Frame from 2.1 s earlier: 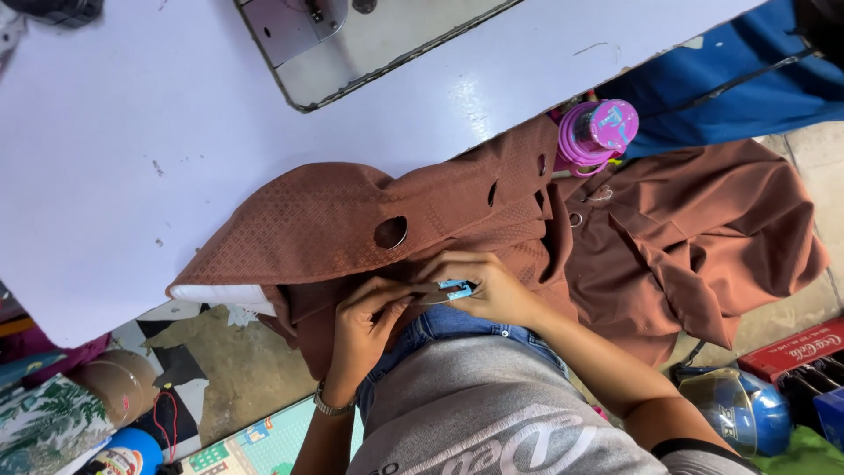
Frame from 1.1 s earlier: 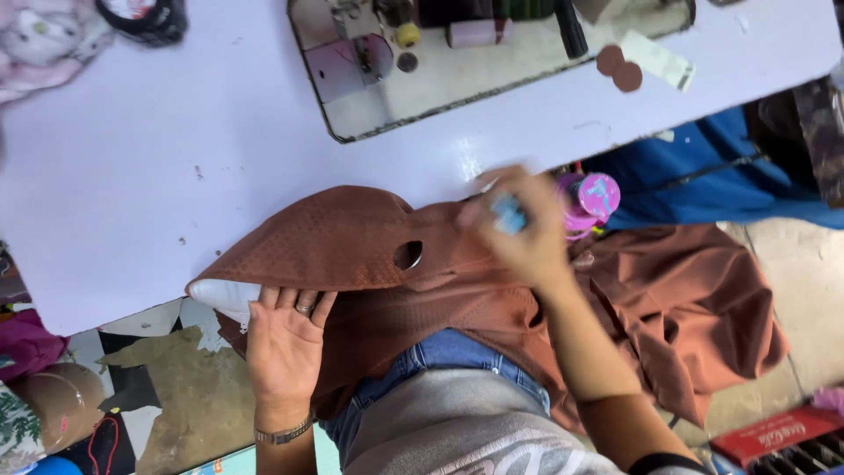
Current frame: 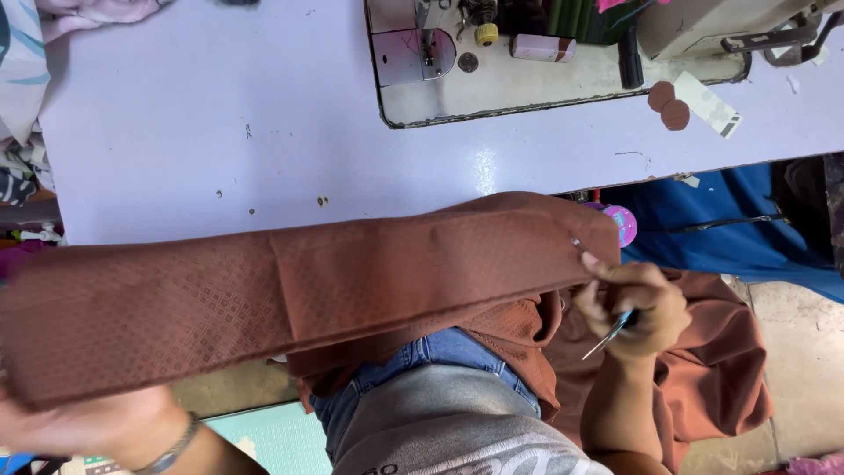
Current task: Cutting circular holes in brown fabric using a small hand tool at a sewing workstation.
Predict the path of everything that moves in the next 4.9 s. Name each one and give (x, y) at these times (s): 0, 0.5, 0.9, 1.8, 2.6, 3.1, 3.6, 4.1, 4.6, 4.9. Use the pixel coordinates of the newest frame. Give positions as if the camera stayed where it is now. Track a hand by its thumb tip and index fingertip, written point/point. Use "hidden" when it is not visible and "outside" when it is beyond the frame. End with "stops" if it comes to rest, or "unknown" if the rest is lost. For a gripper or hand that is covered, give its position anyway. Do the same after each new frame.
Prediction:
brown patterned curtain fabric: (356, 290) (349, 218) (344, 243) (365, 275) (390, 278) stops
small blue-handled thread snips: (615, 329) (566, 291) (574, 308) (466, 278) (452, 283) (446, 274) stops
left hand: (8, 359)/(35, 316) (171, 17)/outside (380, 209)/(351, 195) (441, 255)/(403, 224) (429, 275)/(405, 249) (432, 275)/(409, 251) (427, 274)/(407, 250) (438, 280)/(412, 250) (439, 286)/(415, 255) (411, 281)/(390, 248)
right hand: (590, 275)/(621, 314) (580, 257)/(579, 282) (577, 277)/(576, 304) (476, 274)/(465, 291) (456, 269)/(449, 302) (451, 265)/(446, 297) (450, 263)/(450, 298) stops

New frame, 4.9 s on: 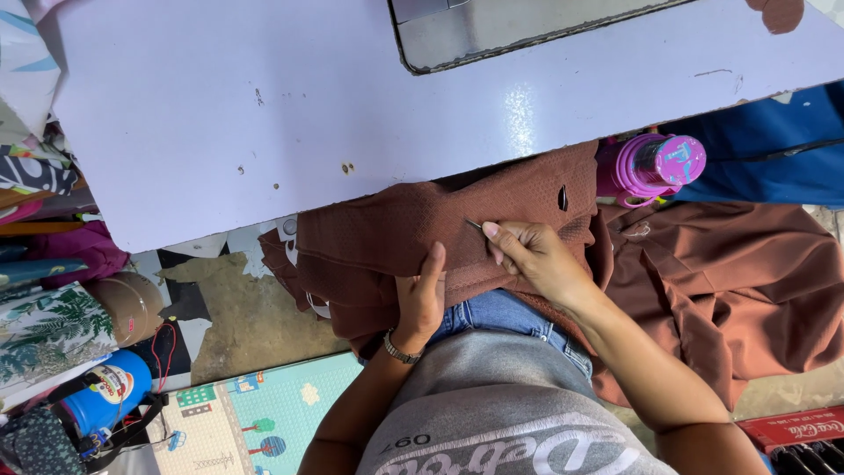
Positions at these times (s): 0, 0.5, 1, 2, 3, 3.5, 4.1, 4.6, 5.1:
small blue-handled thread snips: (483, 230) (476, 230) (473, 230) (492, 226) hidden hidden hidden hidden (503, 230)
left hand: (444, 245)/(419, 210) (417, 244)/(410, 217) (420, 246)/(408, 215) (431, 253)/(412, 217) (454, 254)/(444, 220) (456, 250)/(452, 222) (449, 243)/(446, 212) stops
right hand: (486, 222)/(492, 260) (481, 224)/(494, 262) (475, 225)/(502, 258) (467, 239)/(510, 252) (460, 241)/(508, 221) (490, 241)/(520, 209) (513, 221)/(536, 224) (498, 241)/(541, 220) (505, 239)/(540, 214)

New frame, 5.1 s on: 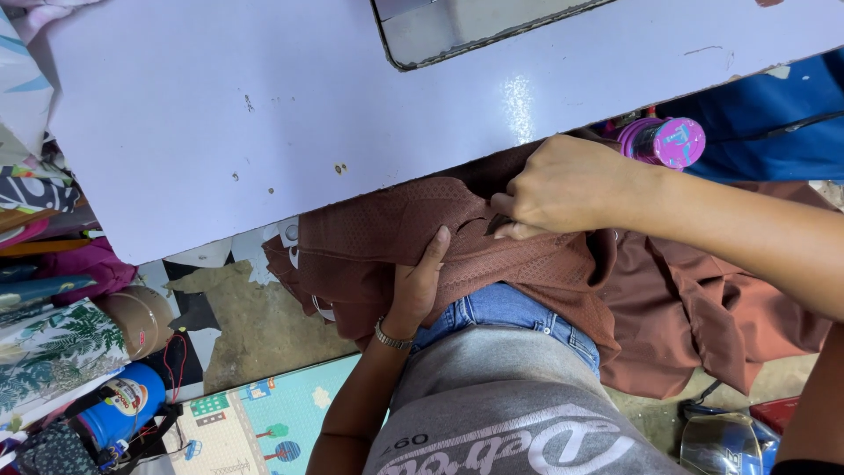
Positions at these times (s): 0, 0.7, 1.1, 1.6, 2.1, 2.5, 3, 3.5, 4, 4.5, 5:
brown patterned curtain fabric: (429, 227) (427, 226) (427, 226) (441, 229) (445, 227) (453, 227) (455, 223) (441, 220) (453, 217) (459, 215) (450, 216)
small blue-handled thread snips: (498, 223) (511, 227) (509, 228) (511, 232) (509, 234) (521, 232) (514, 237) (520, 237) (531, 231) (533, 232) (527, 243)
left hand: (443, 239)/(436, 207) (448, 234)/(441, 204) (449, 240)/(446, 213) (432, 231)/(440, 206) (430, 224)/(436, 192) (439, 227)/(437, 198) (453, 220)/(441, 189) (456, 209)/(445, 179) (487, 202)/(471, 175) (491, 204)/(479, 178) (477, 199)/(470, 173)
right hand: (501, 231)/(535, 205) (502, 242)/(531, 221) (501, 244)/(531, 228) (497, 243)/(528, 234) (493, 240)/(526, 242) (504, 239)/(543, 242) (495, 234)/(525, 251) (501, 231)/(519, 249) (516, 217)/(526, 247) (522, 214)/(523, 246) (512, 232)/(519, 253)

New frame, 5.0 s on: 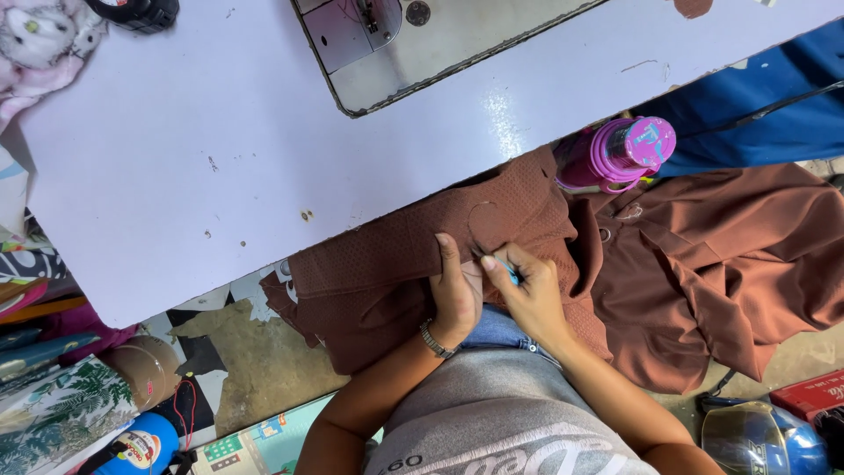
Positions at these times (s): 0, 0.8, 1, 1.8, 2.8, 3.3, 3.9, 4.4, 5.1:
brown patterned curtain fabric: (425, 248) (416, 250) (416, 253) (390, 280) (410, 272) (428, 298) (410, 276) (431, 266) (438, 266)
small blue-handled thread snips: (501, 269) (512, 236) (652, 110) (478, 230) hidden hidden (527, 158) (510, 277) (501, 280)
brown fabric circle cutout: (489, 226) (486, 224) (590, 79) (684, 64) stops
left hand: (448, 230)/(441, 203) (435, 244)/(427, 219) (433, 244)/(428, 216) (423, 253)/(439, 229) (397, 277)/(410, 260) (528, 336)/(516, 309) (495, 267)/(476, 241) (491, 274)/(452, 239) (485, 275)/(450, 246)
right hand: (484, 261)/(495, 279) (488, 233)/(496, 223) (610, 101)/(628, 96) (460, 238)/(459, 219) (704, 142)/(705, 124) unknown

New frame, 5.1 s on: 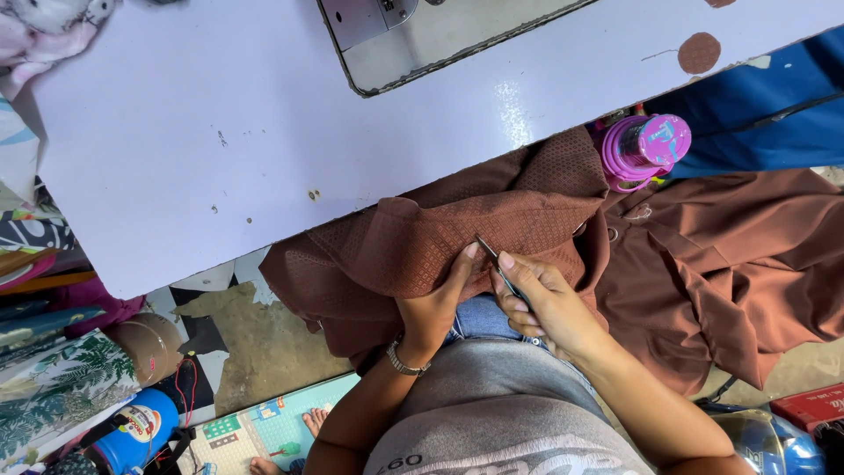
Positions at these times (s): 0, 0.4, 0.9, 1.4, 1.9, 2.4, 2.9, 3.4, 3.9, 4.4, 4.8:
brown patterned curtain fabric: (435, 247) (429, 248) (416, 259) (398, 268) (379, 266) (392, 264) (409, 260) (429, 244) (418, 253) (418, 251) (410, 258)
small blue-handled thread snips: (497, 263) (495, 258) (490, 246) (503, 244) (508, 245) (507, 250) (495, 243) (492, 247) (492, 247) (520, 244) (521, 247)
left hand: (481, 257)/(448, 227) (480, 256)/(452, 229) (482, 250)/(443, 230) (475, 253)/(465, 242) (453, 250)/(454, 240) (450, 253)/(445, 237) (437, 254)/(423, 227) (420, 261)/(413, 230) (440, 259)/(423, 226) (449, 258)/(436, 226) (454, 263)/(459, 256)
right hand: (501, 254)/(492, 289) (495, 246)/(491, 281) (495, 243)/(493, 276) (505, 239)/(517, 273) (505, 231)/(510, 267) (505, 238)/(505, 269) (502, 243)/(512, 277) (501, 245)/(513, 282) (497, 247)/(518, 279) (501, 252)/(534, 269) (494, 260)/(538, 271)

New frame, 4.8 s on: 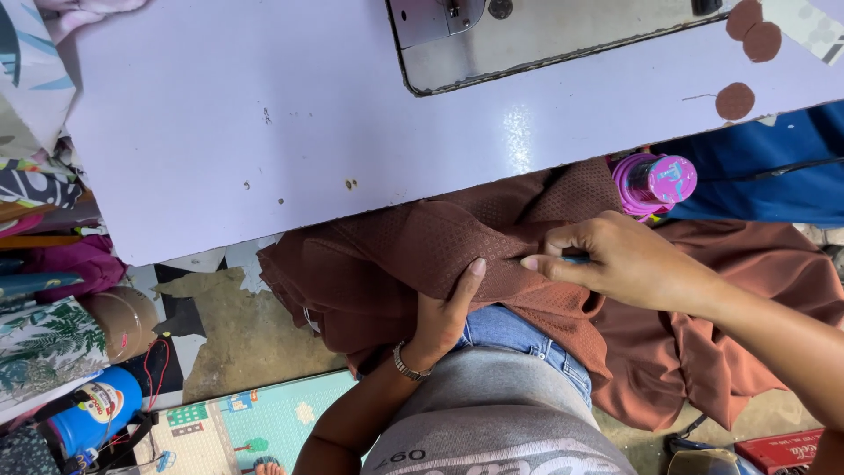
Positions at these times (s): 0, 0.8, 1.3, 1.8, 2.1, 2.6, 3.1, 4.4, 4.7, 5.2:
brown patterned curtain fabric: (439, 257) (446, 255) (447, 256) (446, 255) (447, 257) (441, 256) (442, 251) (449, 247) stops
small blue-handled thread snips: (554, 259) (549, 256) (549, 253) (542, 253) (531, 259) hidden hidden (526, 272) stops
left hand: (482, 268)/(488, 262) (486, 274)/(480, 243) (484, 273)/(483, 248) (490, 276)/(484, 248) (490, 280)/(485, 250) (467, 277)/(460, 245) (458, 259)/(447, 238) (443, 257)/(438, 221) stops
right hand: (527, 268)/(567, 284) (528, 261)/(562, 272) (535, 261)/(570, 275) (522, 263)/(569, 270) (515, 269)/(558, 267) (503, 275)/(541, 256) (555, 246)/(579, 274) (528, 284)/(558, 264) (523, 283)/(550, 263) (521, 292)/(528, 261)

